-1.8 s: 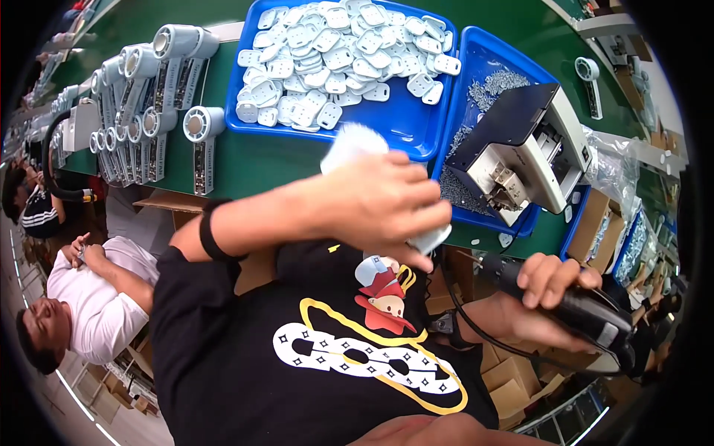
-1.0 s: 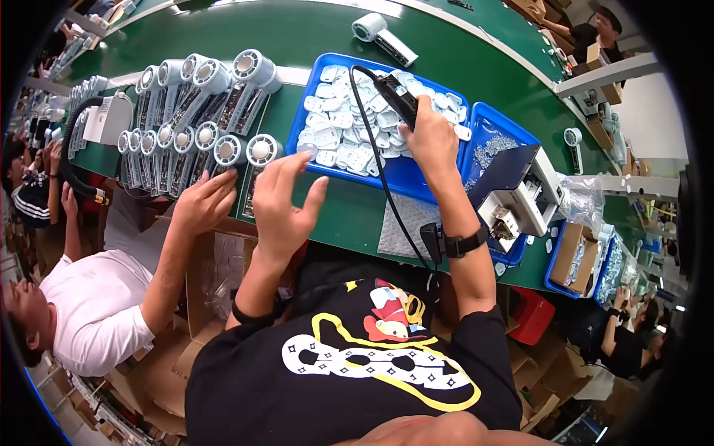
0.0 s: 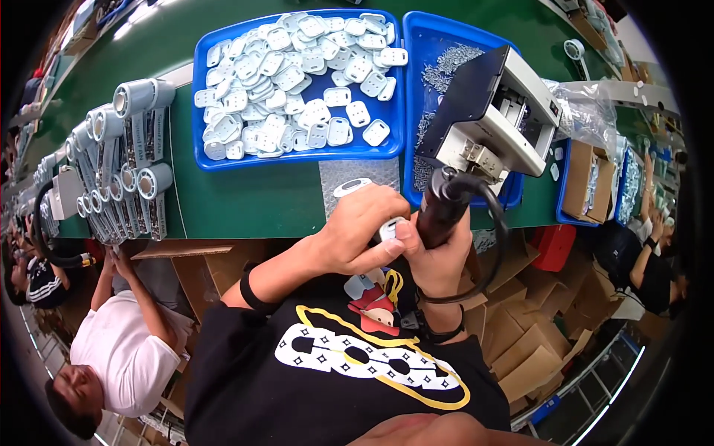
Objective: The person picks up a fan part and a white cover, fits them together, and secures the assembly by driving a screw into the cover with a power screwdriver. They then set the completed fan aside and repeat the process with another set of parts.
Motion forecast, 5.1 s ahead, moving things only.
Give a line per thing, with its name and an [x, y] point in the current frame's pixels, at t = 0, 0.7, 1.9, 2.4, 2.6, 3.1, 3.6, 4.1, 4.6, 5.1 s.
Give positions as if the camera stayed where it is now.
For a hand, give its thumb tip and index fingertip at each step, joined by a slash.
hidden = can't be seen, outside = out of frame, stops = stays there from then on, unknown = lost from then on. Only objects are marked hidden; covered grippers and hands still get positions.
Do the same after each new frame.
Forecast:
black power screwdriver: [442, 207] [537, 305] [531, 305] [511, 299] [521, 310] [515, 179] [322, 116] [422, 161] [455, 216] [457, 212]
pale blue handheld fan: [366, 205] [375, 206] [380, 208] [382, 209] [383, 207] [245, 22] [538, 43] stops
pale blue handheld fan: hidden hidden hidden hidden hidden hidden [170, 214] [192, 239] [372, 201] [385, 193]
small white cover: [392, 231] [407, 235] [414, 232] [417, 229] [420, 227] hidden hidden hidden hidden hidden
small white cover: hidden hidden hidden hidden hidden hidden hidden [366, 192] [400, 225] [405, 222]
left hand: [408, 252]/[405, 208] [414, 276]/[411, 216] [418, 276]/[415, 214] [428, 274]/[421, 210] [432, 270]/[423, 212] [332, 17]/[320, 7] [190, 114]/[172, 100] [215, 241]/[174, 246] [412, 253]/[403, 206] [417, 227]/[414, 208]
right hand: [398, 220]/[433, 192] [573, 380]/[598, 287] [558, 367]/[594, 295] [519, 390]/[551, 291] [525, 390]/[553, 299] [455, 164]/[493, 128] [345, 140]/[340, 101] [371, 186]/[387, 138] [403, 232]/[436, 201] [410, 229]/[436, 199]

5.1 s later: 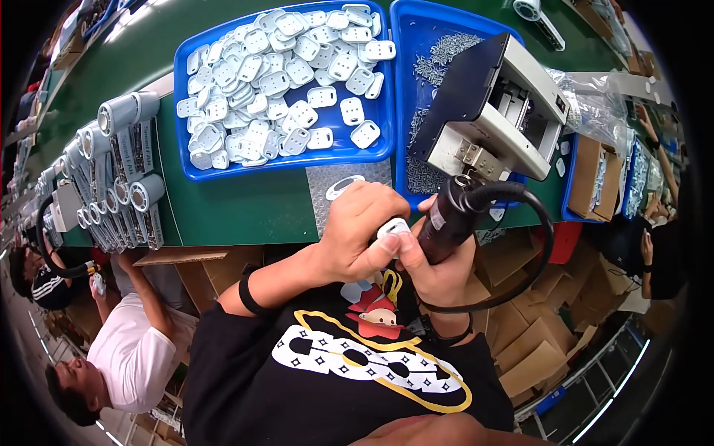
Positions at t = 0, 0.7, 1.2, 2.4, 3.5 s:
black power screwdriver: [450, 220] [550, 303] [523, 331] [549, 289] [536, 275]
pale blue handheld fan: [366, 205] [365, 207] [368, 208] [376, 203] [243, 58]
small white cover: [393, 232] [403, 233] [409, 233] [417, 231] hidden
left hand: [403, 239]/[402, 217] [397, 224]/[405, 218] [413, 235]/[409, 214] [414, 236]/[416, 211] [355, 37]/[328, 33]
right hand: [398, 238]/[427, 206] [571, 295]/[615, 264] [539, 384]/[592, 330] [560, 297]/[598, 264] [502, 241]/[547, 194]

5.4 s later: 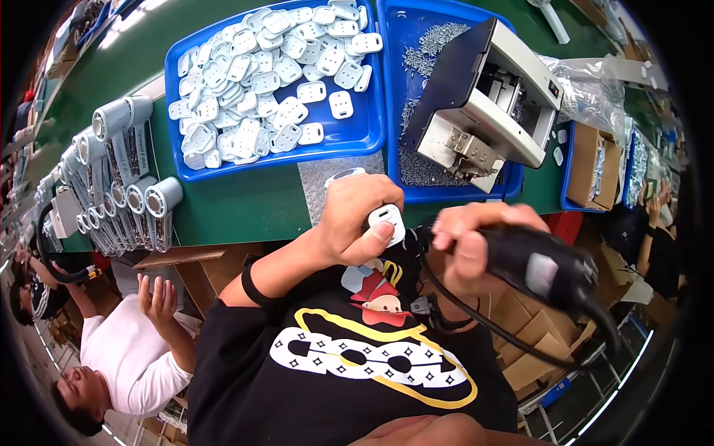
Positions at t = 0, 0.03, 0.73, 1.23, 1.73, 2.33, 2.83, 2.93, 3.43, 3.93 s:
black power screwdriver: [519, 259] [538, 272] [562, 216] [513, 302] [549, 300] [509, 315] [507, 336] [518, 347] [276, 110] [314, 99]
pale blue handheld fan: [361, 198] [361, 198] [377, 196] [385, 201] [385, 198] [386, 202] [396, 195] [392, 191] [576, 30] [576, 30]
small white cover: [386, 224] [386, 224] [402, 222] [406, 226] [409, 225] [409, 224] [413, 228] [415, 235] hidden hidden
left hand: [405, 227]/[403, 202] [402, 227]/[401, 204] [392, 205]/[406, 199] [399, 209]/[410, 205] [399, 208]/[410, 205] [400, 205]/[412, 204] [408, 213]/[414, 208] [413, 217]/[408, 207] outside [183, 232]/[160, 235]
right hand: [445, 231]/[484, 195] [486, 241]/[529, 209] [555, 200]/[588, 173] [535, 371]/[597, 297] [575, 317]/[621, 270] [526, 385]/[584, 330] [517, 387]/[580, 329] [532, 390]/[593, 332] [296, 132]/[292, 88] [287, 143]/[299, 89]

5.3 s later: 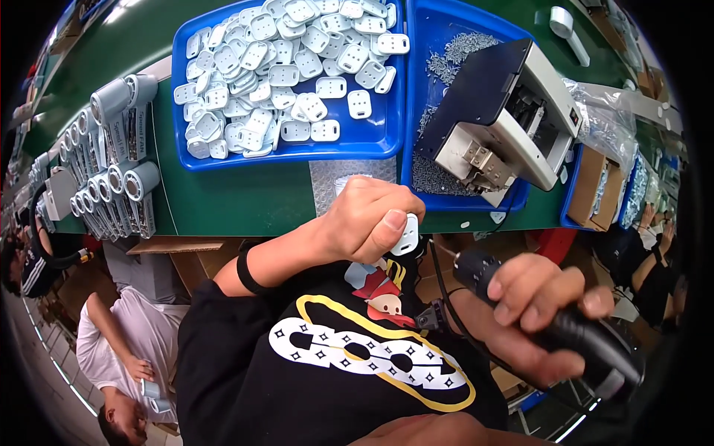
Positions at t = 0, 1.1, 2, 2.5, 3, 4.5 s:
black power screwdriver: [549, 318] [560, 233] [548, 293] [489, 193] [491, 210] [396, 200]
pale blue handheld fan: [374, 205] [371, 206] [359, 204] [358, 209] [289, 101] [575, 56]
pale blue handheld fan: [142, 195] [142, 195] [142, 195] [142, 195] [142, 195] [302, 253]
left hand: [402, 217]/[411, 220] [404, 214]/[413, 218] [408, 213]/[413, 215] [423, 199]/[416, 206] [393, 108]/[359, 105] [335, 270]/[341, 212]
right hand: [565, 383]/[603, 291] [579, 265]/[576, 202] [587, 398]/[615, 286] [560, 180]/[522, 178] [542, 190]/[527, 150] [344, 248]/[373, 157]

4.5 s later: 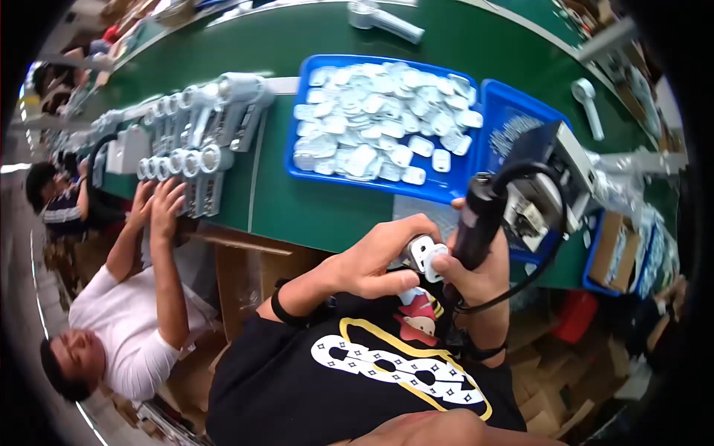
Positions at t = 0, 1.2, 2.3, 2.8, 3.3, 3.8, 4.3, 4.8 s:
black power screwdriver: [475, 229] [568, 288] [573, 285] [582, 259] [571, 286] [577, 279] [416, 138] [415, 135]
pale blue handheld fan: [411, 248] [448, 252] [447, 257] [447, 262] [444, 264] [447, 259] [340, 26] [579, 125]
small white cover: [436, 262] [476, 273] [478, 272] [481, 274] [480, 272] [482, 270] hidden hidden
left hand: [423, 273]/[433, 232] [478, 297]/[484, 255] [480, 299]/[485, 255] [485, 300]/[489, 255] [482, 299]/[486, 255] [482, 297]/[485, 255] [389, 51]/[393, 30] [243, 135]/[219, 112]
right hand: [435, 256]/[460, 199] [588, 343]/[606, 275] [610, 336]/[614, 273] [598, 271]/[607, 243] [612, 324]/[616, 268] [611, 314]/[612, 262] [423, 166]/[437, 131] [417, 160]/[427, 129]

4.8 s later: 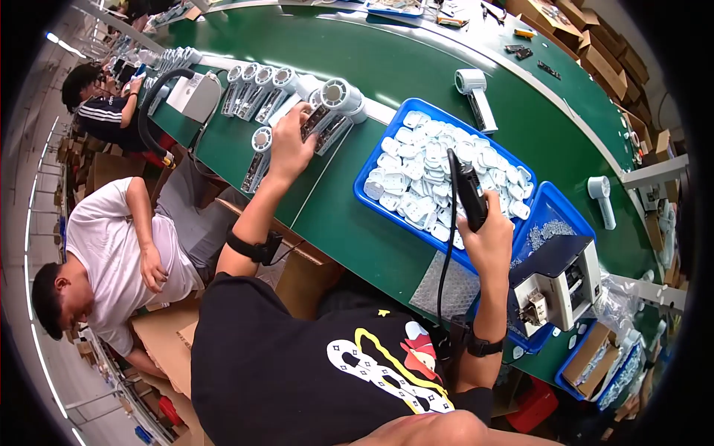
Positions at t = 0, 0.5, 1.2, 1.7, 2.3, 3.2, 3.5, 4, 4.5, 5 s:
black power screwdriver: [471, 198] [523, 349] [573, 347] [547, 363] [569, 348] [550, 362] [470, 217] [483, 208] [500, 284] [556, 371]
pale blue handheld fan: [322, 110] [465, 285] [475, 297] [473, 296] [475, 300] [471, 259] [454, 80] [491, 105] stops
pale blue handheld fan: [278, 157] [278, 157] [278, 157] [278, 157] [278, 157] [278, 157] [278, 157] [279, 158] [416, 268] [468, 306]
small white cover: hidden [473, 332] [478, 325] [484, 328] [483, 329] [495, 305] hidden hidden hidden hidden
small white cover: hidden hidden hidden hidden hidden hidden hidden hidden [462, 308] [473, 326]
left hand: [319, 132]/[308, 101] [464, 325]/[471, 276] [482, 319]/[480, 317] [488, 318]/[485, 318] [490, 318]/[487, 316] [500, 291]/[495, 278] [485, 118]/[485, 104] [281, 181]/[265, 160] [412, 279]/[430, 245] [468, 342]/[488, 318]
right hand: [464, 220]/[483, 197] [477, 329]/[507, 314] [571, 346]/[589, 338] [552, 396]/[582, 367] [575, 335]/[590, 325] [558, 371]/[589, 353] [466, 243]/[489, 223] [466, 236]/[487, 213] [462, 310]/[480, 264] [545, 344]/[571, 340]

